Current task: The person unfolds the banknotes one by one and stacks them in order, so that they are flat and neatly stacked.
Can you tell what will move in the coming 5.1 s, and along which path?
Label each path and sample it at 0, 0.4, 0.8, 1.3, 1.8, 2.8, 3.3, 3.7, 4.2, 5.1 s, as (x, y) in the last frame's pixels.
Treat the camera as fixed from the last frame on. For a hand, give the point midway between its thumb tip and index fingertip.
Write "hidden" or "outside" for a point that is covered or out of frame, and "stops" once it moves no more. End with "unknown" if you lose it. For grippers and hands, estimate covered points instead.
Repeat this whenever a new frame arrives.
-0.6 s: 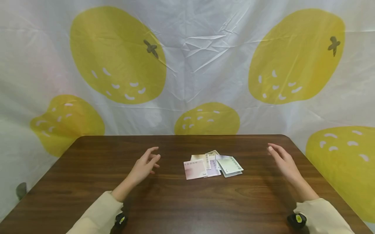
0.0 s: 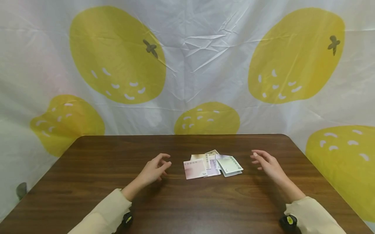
pink 100 banknote: (195, 169) (195, 169) (195, 169) (195, 169) (195, 169) (195, 169) (196, 169) (197, 169) (200, 168) (207, 171)
left hand: (174, 158) (179, 159) (182, 160) (185, 160) (186, 161) (190, 165) (190, 163) (189, 158) (192, 157) (199, 158)
right hand: (251, 150) (239, 153) (228, 157) (219, 158) (212, 158) (205, 160) (206, 160) (206, 159) (209, 159) (215, 162)

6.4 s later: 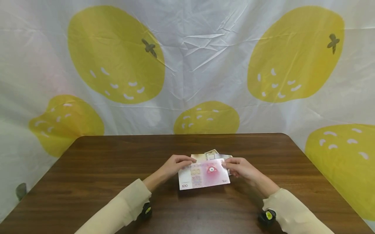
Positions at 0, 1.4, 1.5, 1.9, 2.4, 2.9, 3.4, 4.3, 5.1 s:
pink 100 banknote: (203, 174) (213, 189) (214, 190) (213, 194) stops
left hand: (195, 159) (196, 175) (196, 176) (196, 180) (195, 181) (193, 181) (193, 174) (206, 163) (217, 158)
right hand: (222, 163) (231, 173) (231, 174) (230, 177) (229, 181) (229, 183) (233, 176) (241, 161) (238, 163)

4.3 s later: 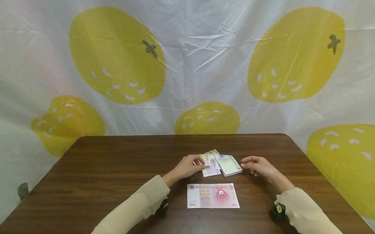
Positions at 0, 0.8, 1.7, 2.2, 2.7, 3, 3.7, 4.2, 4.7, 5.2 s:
green 50 banknote: (229, 164) (229, 164) (228, 167) (228, 166) (228, 163) (226, 160) (223, 157) (221, 157) (220, 158) (217, 159)
left hand: (206, 163) (218, 158) (218, 160) (217, 159) (217, 159) (215, 158) (211, 155) (209, 154) (211, 159) (208, 159)
right hand: (241, 161) (238, 163) (237, 165) (237, 164) (236, 163) (236, 159) (234, 156) (232, 156) (231, 155) (229, 154)

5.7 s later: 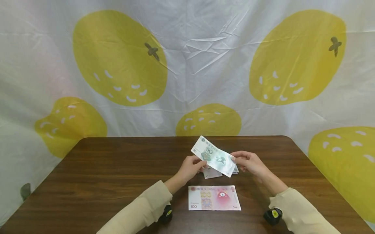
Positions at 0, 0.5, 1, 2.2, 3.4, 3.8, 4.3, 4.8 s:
green 50 banknote: (214, 157) (215, 167) (217, 176) (215, 194) (214, 197) stops
left hand: (207, 160) (201, 154) (201, 163) (199, 181) (198, 184) (199, 181) (197, 167) (193, 160)
right hand: (231, 155) (231, 159) (231, 164) (229, 179) (229, 183) (230, 179) (236, 162) (233, 159)

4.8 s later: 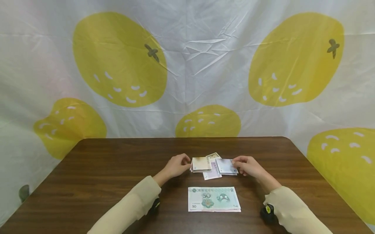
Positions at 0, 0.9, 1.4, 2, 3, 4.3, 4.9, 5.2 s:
tan 20 banknote: (202, 163) (202, 163) (202, 163) (201, 164) (205, 163) (213, 156) stops
left hand: (193, 160) (197, 157) (198, 158) (198, 159) (198, 156) (203, 153) (209, 158) (210, 158)
right hand: (232, 160) (219, 158) (215, 160) (213, 163) (214, 160) (222, 152) stops

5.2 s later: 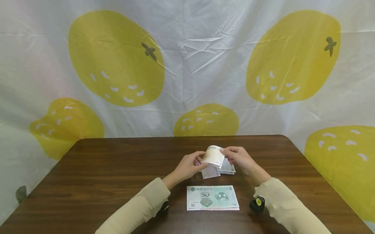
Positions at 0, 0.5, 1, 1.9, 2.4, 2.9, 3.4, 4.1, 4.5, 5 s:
tan 20 banknote: (213, 157) (212, 156) (209, 153) (210, 160) (212, 166) (214, 173) (216, 184) (215, 191) (213, 193) (213, 195)
left hand: (208, 157) (204, 157) (202, 156) (196, 148) (196, 153) (197, 160) (198, 170) (197, 178) (196, 180) (196, 181)
right hand: (221, 151) (221, 149) (222, 149) (226, 154) (227, 157) (228, 162) (230, 170) (229, 178) (228, 180) (227, 182)

